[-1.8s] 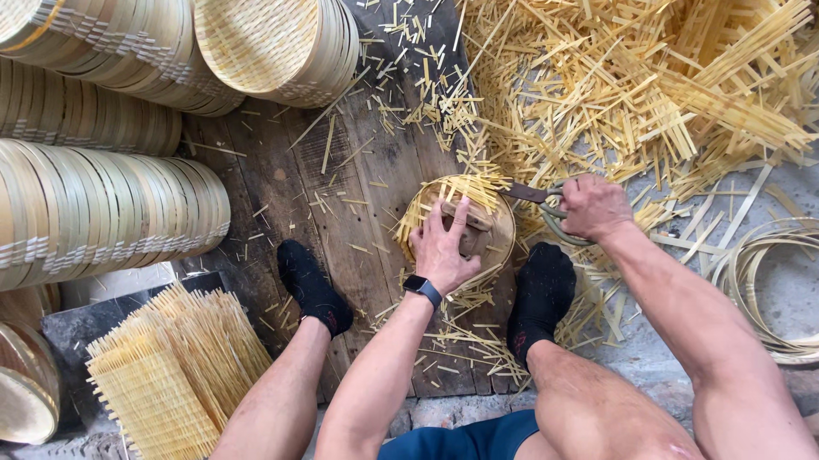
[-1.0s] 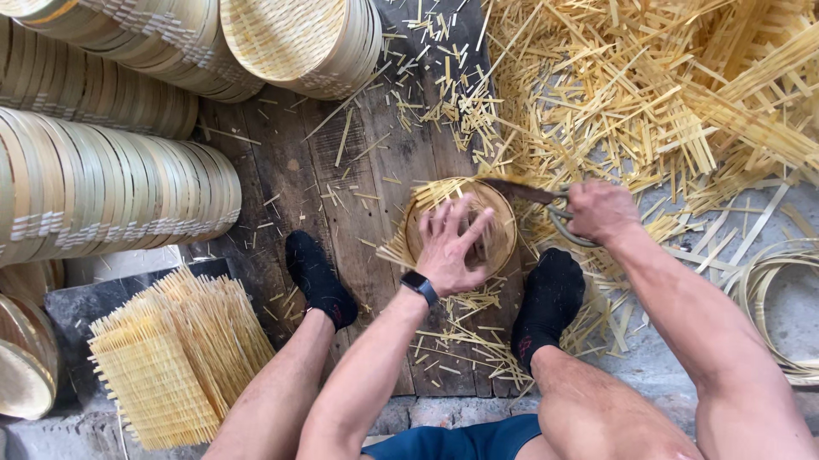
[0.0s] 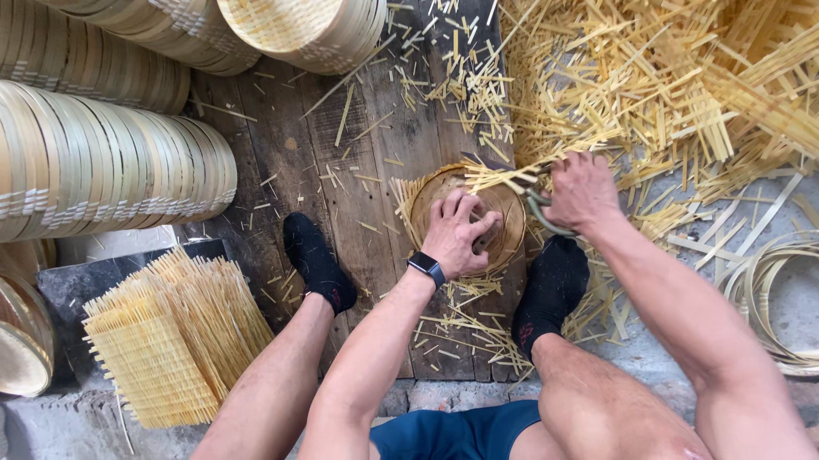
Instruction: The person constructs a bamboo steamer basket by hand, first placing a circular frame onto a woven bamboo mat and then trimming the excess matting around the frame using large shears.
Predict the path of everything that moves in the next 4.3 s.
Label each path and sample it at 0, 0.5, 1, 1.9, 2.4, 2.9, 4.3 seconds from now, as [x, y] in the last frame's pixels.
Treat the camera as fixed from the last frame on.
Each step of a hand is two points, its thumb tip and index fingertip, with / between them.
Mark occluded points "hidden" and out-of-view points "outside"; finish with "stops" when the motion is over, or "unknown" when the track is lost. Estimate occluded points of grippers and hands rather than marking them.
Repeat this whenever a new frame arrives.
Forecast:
large metal shears: [535, 194] [553, 206] [557, 205] [548, 186] [547, 186] [538, 182] [623, 168]
left hand: [479, 254]/[496, 223] [464, 263]/[496, 236] [487, 244]/[461, 184] [497, 239]/[466, 184] [484, 252]/[490, 201] [483, 259]/[500, 215] [482, 179]/[474, 174]
right hand: [543, 193]/[569, 179] [561, 196]/[574, 183] [574, 191]/[585, 195] [568, 191]/[583, 180] [577, 203]/[590, 197] [554, 193]/[573, 188] [520, 221]/[526, 217]

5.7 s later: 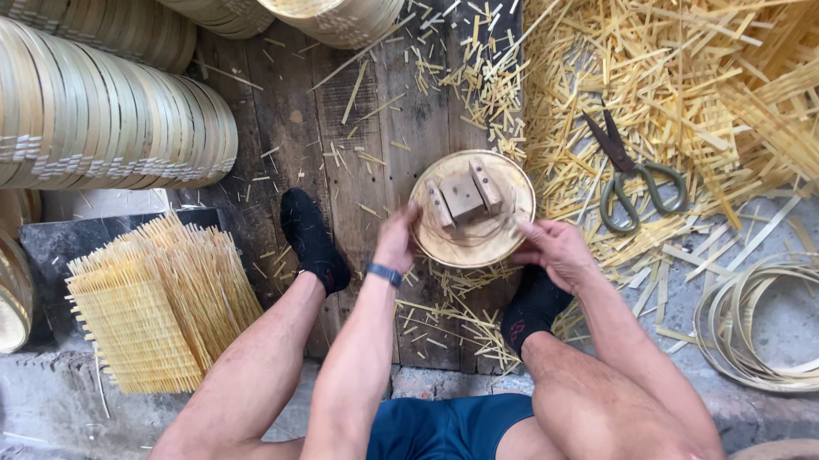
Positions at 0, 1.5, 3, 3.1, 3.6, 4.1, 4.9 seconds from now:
round wooden mold with handle: [471, 206] [532, 225] [561, 219] [558, 222] [482, 218] [482, 210] [469, 198]
round woven bamboo tray: [471, 210] [439, 200] outside outside outside stops
square woven bamboo mat: [128, 327] [128, 327] [128, 327] [128, 327] [128, 327] [144, 351] [99, 340]
left hand: [419, 215]/[421, 212] [394, 172]/[407, 173] [320, 19]/[333, 3] [327, 20]/[336, 6] [434, 194]/[439, 186] [218, 290]/[173, 277] [107, 346]/[112, 342]
right hand: [521, 230]/[514, 228] [574, 230]/[537, 204] [610, 227]/[575, 204] [605, 230]/[571, 207] [545, 207]/[519, 205] [526, 244]/[515, 233] [553, 231]/[541, 237]

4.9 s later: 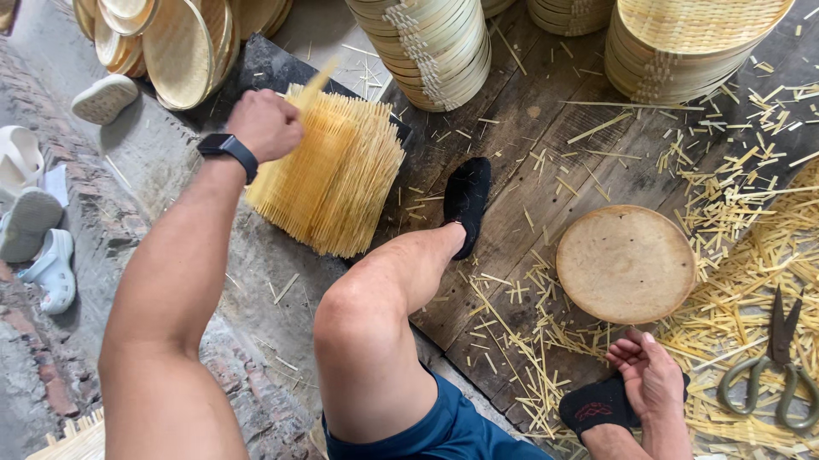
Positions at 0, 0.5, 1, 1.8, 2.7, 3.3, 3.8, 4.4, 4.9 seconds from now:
square woven bamboo mat: [292, 121] [328, 86] [617, 268] [612, 263] [621, 255] stops
thin bamboo hoop: hidden hidden hidden hidden outside [778, 405] [692, 406] [686, 333] [664, 305]
square woven bamboo mat: [294, 160] [352, 147] stops
left hand: [299, 130]/[297, 130] [319, 111]/[314, 105] [553, 309]/[558, 303] [556, 240]/[549, 223] [561, 308]/[619, 289] [757, 298]/[773, 292] [704, 257]/[711, 308] [680, 221]/[677, 255] [661, 213]/[636, 229]
right hand: [649, 337]/[629, 335] [651, 334]/[632, 329] [686, 319]/[661, 305] [654, 298]/[666, 296] outside outside [710, 320]/[736, 311] [788, 284]/[779, 272] [781, 300]/[742, 300]

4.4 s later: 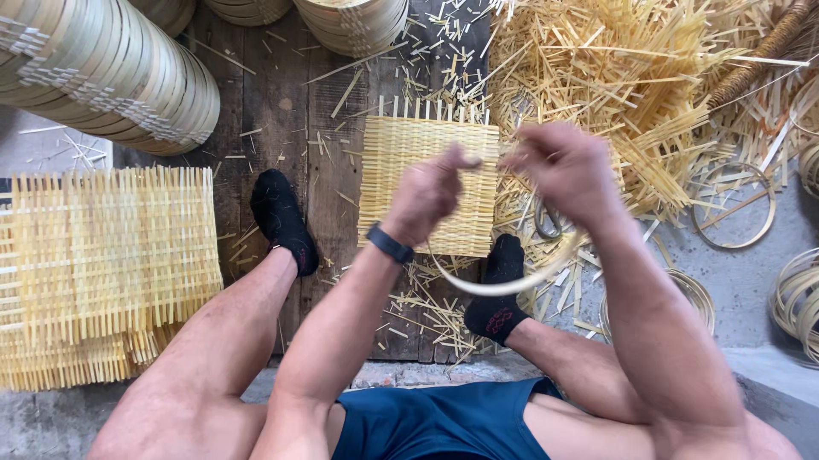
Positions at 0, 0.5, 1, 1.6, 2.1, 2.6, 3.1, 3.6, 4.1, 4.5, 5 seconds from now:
square woven bamboo mat: [429, 181] [429, 181] [429, 181] [429, 181] [429, 181] [429, 181] [429, 181] [451, 164] [445, 165] [443, 172] [431, 146]
thin bamboo hoop: [502, 227] [479, 213] [460, 183] [438, 183] [438, 183] [440, 187] [436, 185] [447, 181] [442, 180] [442, 180] [425, 159]
left hand: [440, 143]/[460, 168] [428, 141]/[420, 165] [383, 132]/[387, 155] [384, 179]/[379, 174] [384, 181]/[377, 175] [385, 185]/[377, 178] [382, 184]/[375, 178] [445, 136]/[445, 126] [447, 131]/[443, 133] [442, 124]/[436, 130] [417, 175]/[417, 156]
right hand: [534, 147]/[526, 139] [542, 157]/[522, 172] [546, 160]/[525, 178] [491, 180]/[496, 167] [491, 182]/[495, 175] [493, 183]/[497, 178] [489, 185]/[496, 179] [404, 238]/[410, 186] [446, 153]/[452, 127] [458, 130]/[453, 134] [583, 164]/[586, 163]

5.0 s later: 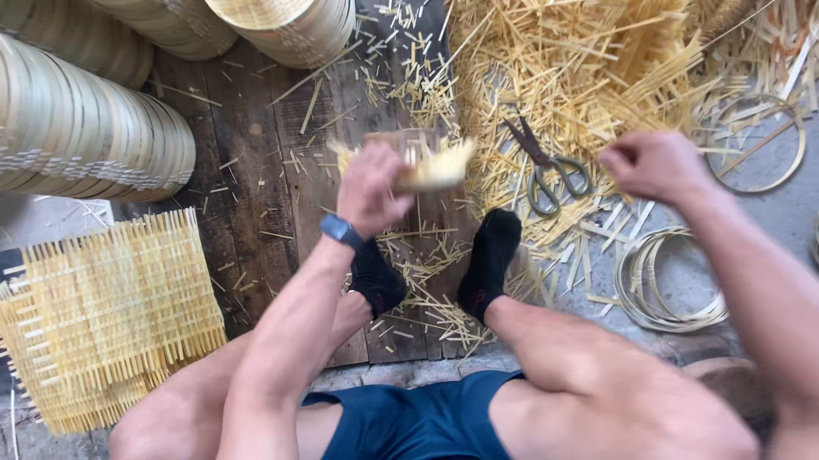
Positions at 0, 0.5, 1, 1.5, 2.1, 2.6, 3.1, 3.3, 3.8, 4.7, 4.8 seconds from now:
large metal shears: [544, 164] [572, 186] [554, 209] [506, 206] [528, 202] [516, 186] [519, 188] [526, 193] [525, 192] stops
round wooden mold with handle: [399, 143] [417, 193] [426, 196] [429, 202] [448, 202] [450, 204] [450, 203] [450, 204] [450, 207] [440, 202] [441, 202]
square woven bamboo mat: [412, 166] [415, 195] [427, 193] [431, 198] [446, 201] [449, 205] [447, 198] [448, 197] [450, 204] [439, 202] [440, 202]
thin bamboo hoop: [412, 176] [414, 194] [426, 198] [429, 204] [447, 203] [449, 205] [448, 204] [449, 205] [448, 208] [439, 203] [441, 203]
left hand: [406, 192]/[403, 174] [435, 214]/[401, 176] [448, 213]/[448, 173] [444, 230]/[453, 183] [457, 230]/[442, 164] [452, 235]/[466, 171] [459, 225]/[445, 164] [450, 232]/[455, 168] [434, 238]/[477, 189] [460, 235]/[456, 184] [462, 231]/[440, 169]
right hand: [600, 160]/[605, 156] [571, 230]/[598, 204] [531, 238]/[541, 234] [488, 231]/[499, 236] [536, 211]/[551, 208] [525, 207]/[547, 198] [524, 204]/[548, 192] [541, 199]/[554, 198] [530, 202]/[552, 191] stops

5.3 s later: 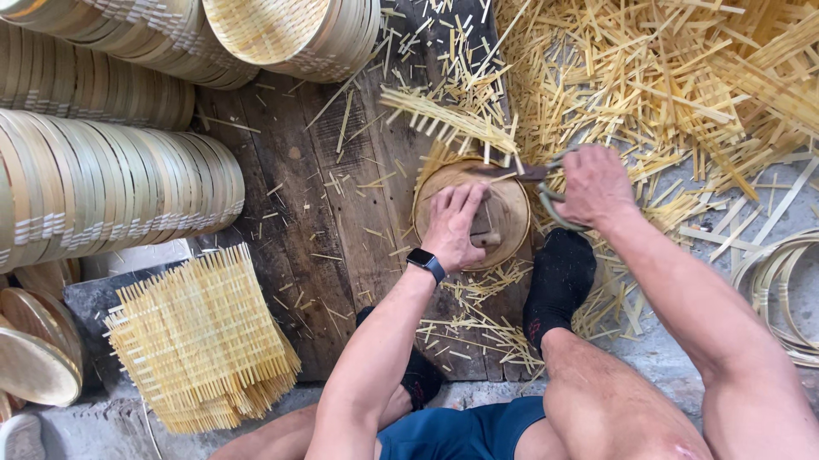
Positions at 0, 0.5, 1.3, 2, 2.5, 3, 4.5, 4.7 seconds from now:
large metal shears: [537, 174] [532, 168] [529, 175] [543, 172] [552, 162] [634, 148] stops
left hand: [486, 244]/[479, 179] [485, 236]/[471, 172] [479, 243]/[495, 207] [462, 246]/[493, 228] [460, 247]/[488, 233] [472, 176]/[460, 154] [438, 244]/[440, 238] [457, 251]/[458, 246]
right hand: [551, 188]/[581, 170] [554, 185]/[576, 167] [548, 179]/[576, 164] [567, 179]/[582, 171] [571, 170]/[590, 175] [574, 203]/[595, 185] [524, 233]/[520, 228] [514, 231]/[513, 234]

